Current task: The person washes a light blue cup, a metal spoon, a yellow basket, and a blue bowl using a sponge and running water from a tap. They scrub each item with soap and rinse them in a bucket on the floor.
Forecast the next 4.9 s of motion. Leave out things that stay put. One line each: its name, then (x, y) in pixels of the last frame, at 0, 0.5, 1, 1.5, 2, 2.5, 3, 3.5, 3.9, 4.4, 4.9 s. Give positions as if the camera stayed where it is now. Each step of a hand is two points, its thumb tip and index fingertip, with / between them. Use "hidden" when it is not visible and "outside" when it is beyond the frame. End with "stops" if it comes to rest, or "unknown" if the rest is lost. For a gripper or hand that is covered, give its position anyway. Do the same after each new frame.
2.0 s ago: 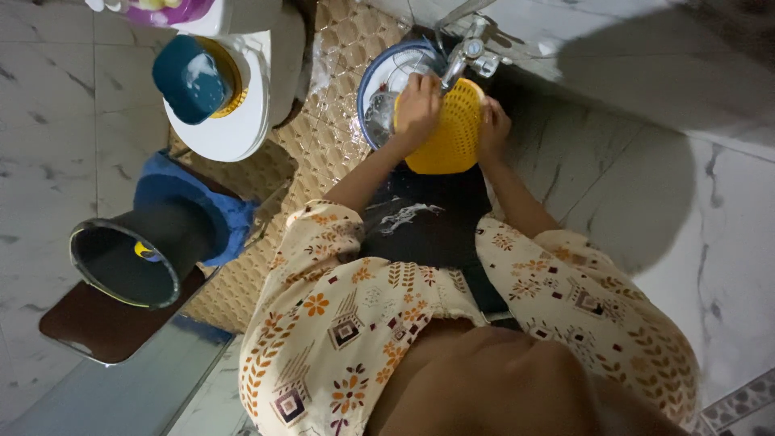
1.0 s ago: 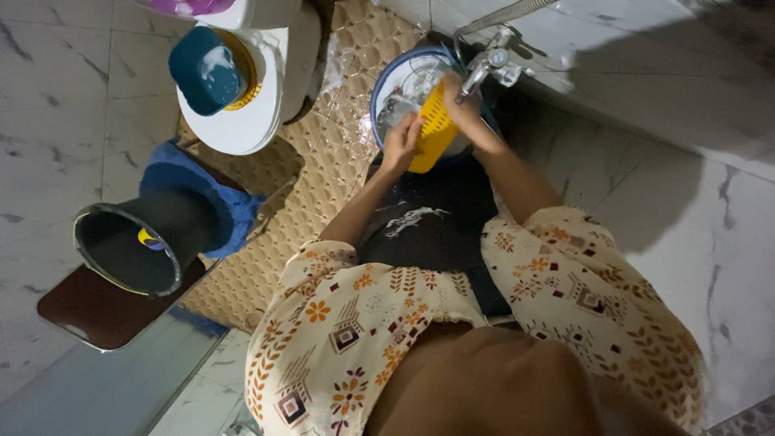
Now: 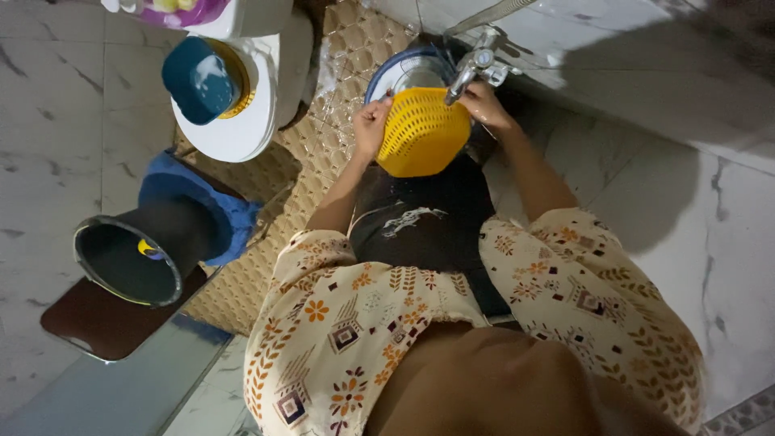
yellow perforated plastic basket: (423, 131) (458, 126) (433, 127) (415, 118) (413, 118) (414, 110) (420, 113) (422, 102) (411, 107) (441, 121) (440, 112)
left hand: (389, 101)/(391, 116) (472, 113)/(467, 78) (426, 97)/(419, 106) (372, 117)/(384, 134) (370, 111)/(385, 131) (372, 124)/(393, 114) (365, 110)/(387, 106) (392, 117)/(380, 98) (368, 131)/(369, 115) (391, 124)/(393, 106) (393, 131)/(406, 139)
right hand: (452, 94)/(448, 95) (488, 103)/(488, 118) (459, 91)/(462, 79) (439, 77)/(436, 77) (437, 94)/(443, 68) (450, 107)/(451, 87) (467, 92)/(456, 99) (430, 156)/(428, 152) (449, 104)/(440, 94) (445, 108)/(438, 104) (401, 142)/(407, 139)

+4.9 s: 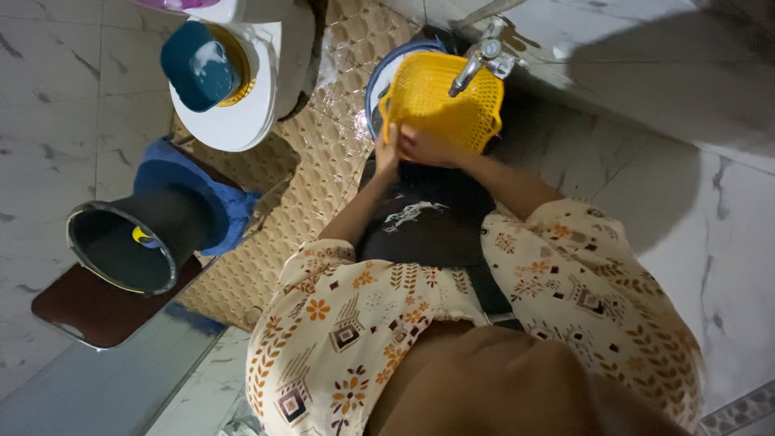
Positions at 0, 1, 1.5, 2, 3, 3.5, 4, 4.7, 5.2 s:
yellow perforated plastic basket: (442, 105) (417, 90) (373, 123) (251, 207) (116, 248) (121, 233) stops
teal blue square bowl: (200, 67) (200, 67) (200, 67) (200, 67) (200, 67) (200, 67) (200, 67) (183, 67) (174, 79)
left hand: (394, 124)/(408, 132) (399, 148)/(376, 120) (350, 159)/(340, 140) (245, 247)/(245, 235) (149, 276)/(161, 276) (160, 252)/(166, 252) (135, 235)/(123, 228) (191, 132)/(192, 131) (153, 116)/(152, 111)
right hand: (402, 135)/(409, 132) (460, 118)/(477, 89) (405, 154)/(407, 150) (292, 184)/(282, 180) (142, 213)/(142, 220) (146, 212)/(145, 217) (163, 186)/(162, 185) (191, 93)/(191, 93) (180, 72)/(176, 64)

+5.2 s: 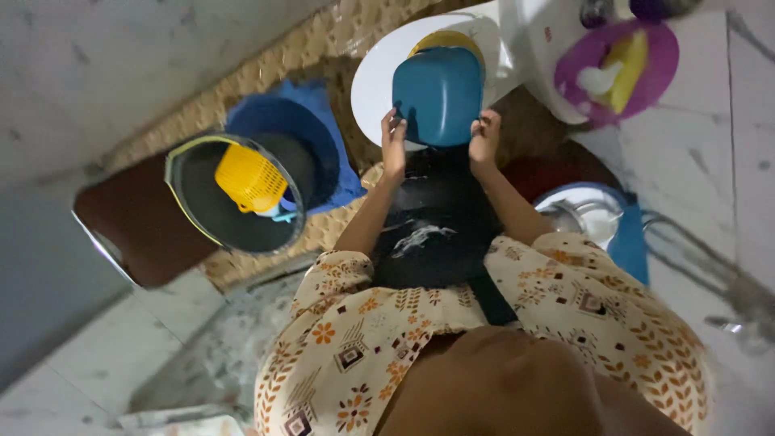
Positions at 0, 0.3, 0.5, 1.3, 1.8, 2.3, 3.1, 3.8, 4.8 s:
teal blue square bowl: (437, 97) (429, 117) (437, 127) (491, 102) (499, 91) (532, 94) (536, 100) (506, 126) (510, 120)
yellow sponge: (622, 70) (622, 70) (622, 70) (615, 53) (617, 68) (696, 78) (488, 147) (530, 109) (459, 155)
left hand: (402, 121)/(395, 108) (377, 116)/(387, 108) (391, 132)/(388, 103) (457, 149)/(429, 119) (458, 145)/(428, 118) (495, 137)/(465, 96) (463, 143)/(446, 108) (439, 173)/(424, 123) (439, 167)/(419, 133)
right hand: (475, 118)/(478, 109) (462, 182)/(444, 174) (465, 202)/(461, 186) (586, 81)/(605, 47) (613, 90)/(624, 44) (658, 73)/(698, 53) (487, 175)/(477, 135) (542, 117)/(503, 111) (465, 159)/(452, 133)

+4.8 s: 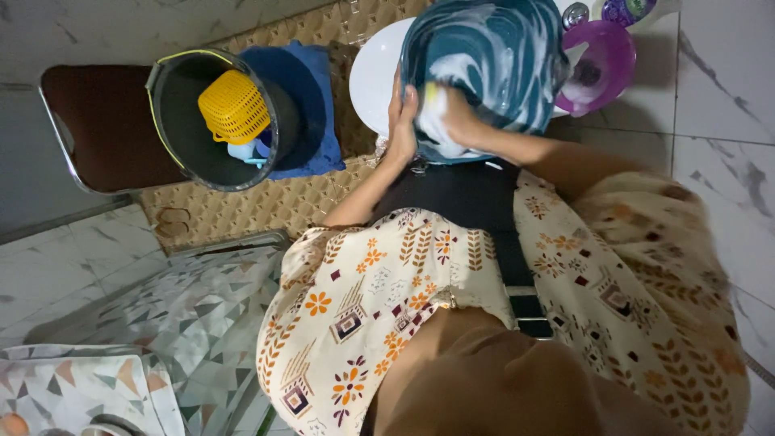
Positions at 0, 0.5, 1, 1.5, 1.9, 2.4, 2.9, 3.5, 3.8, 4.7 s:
teal blue square bowl: (482, 78) (461, 91) (459, 74) (457, 75) (461, 58) (465, 65) (476, 51) (440, 14) (437, 31) (451, 92)
yellow sponge: (432, 107) (489, 64) (472, 90) (473, 67) (453, 113) (483, 7) (467, 88) (473, 74) (536, 20) (472, 62)
left hand: (410, 89)/(400, 64) (390, 79)/(378, 63) (381, 74)/(381, 58) (383, 77)/(394, 67) (396, 49)/(391, 40) (442, 80)/(440, 89) (432, 87)/(435, 97) (371, 34)/(395, 25) (364, 66)/(391, 63) (410, 115)/(398, 131)
right hand: (437, 113)/(430, 86) (500, 76)/(466, 76) (498, 86)/(469, 72) (479, 79)/(462, 46) (457, 136)/(432, 114) (460, 65)/(479, 9) (457, 65)/(469, 30) (446, 89)/(448, 72) (531, 23)/(521, 21) (450, 46)/(454, 34)

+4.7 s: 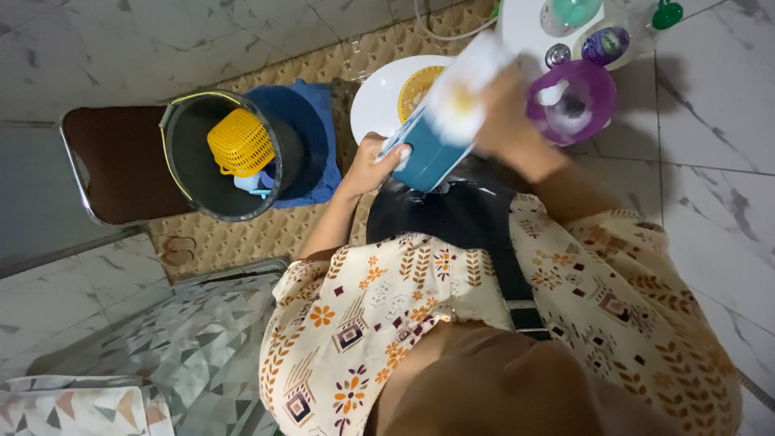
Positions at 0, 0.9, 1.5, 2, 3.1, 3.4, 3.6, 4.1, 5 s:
teal blue square bowl: (442, 127) (436, 95) (437, 96) (442, 86) (444, 130) (448, 128) (447, 112) (492, 60) (433, 147)
yellow sponge: (458, 103) (495, 68) (464, 74) (415, 148) (479, 97) (526, 74) (541, 73) (585, 99) (567, 119)
left hand: (404, 149)/(393, 164) (368, 107)/(391, 99) (406, 128)/(399, 150) (379, 101)/(403, 123) (403, 146)/(391, 159) (398, 149)/(397, 156) (377, 121)/(380, 130) (441, 65)/(456, 69) (398, 150)/(394, 162)
right hand: (437, 89)/(440, 79) (473, 51)/(477, 40) (450, 74)/(448, 66) (416, 136)/(409, 111) (461, 90)/(464, 70) (527, 43)/(519, 38) (537, 81)/(537, 63) (562, 114)/(606, 93) (498, 173)/(514, 156)

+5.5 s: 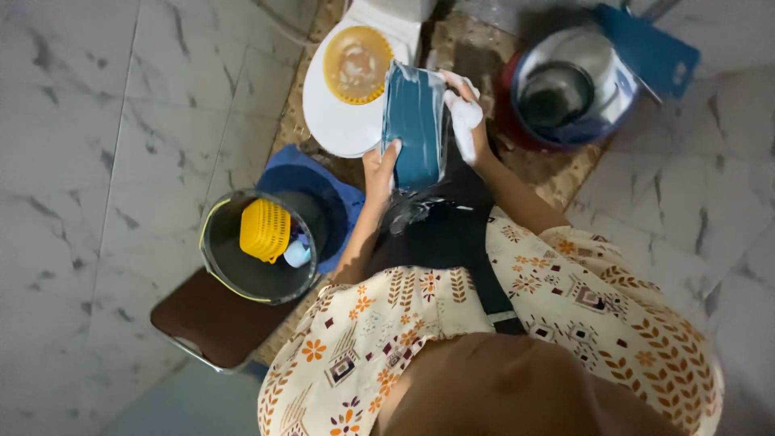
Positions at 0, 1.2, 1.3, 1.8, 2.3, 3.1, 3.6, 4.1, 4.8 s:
teal blue square bowl: (415, 125) (645, 43) (653, 43) (654, 58) (645, 47) (649, 43) (629, 48) (659, 46) (662, 54)
left hand: (396, 145)/(403, 143) (618, 40)/(617, 66) (630, 43)/(624, 53) (641, 43)/(629, 62) (619, 36)/(618, 55) (607, 32)/(617, 50) (577, 20)/(584, 30) (653, 27)/(631, 6) (659, 23)/(641, 16)
right hand: (449, 96)/(439, 77) outside outside (644, 9)/(637, 19) (633, 36)/(640, 20) (655, 27)/(644, 21) (701, 27)/(683, 22) (689, 61)/(673, 56) (683, 68)/(663, 66)

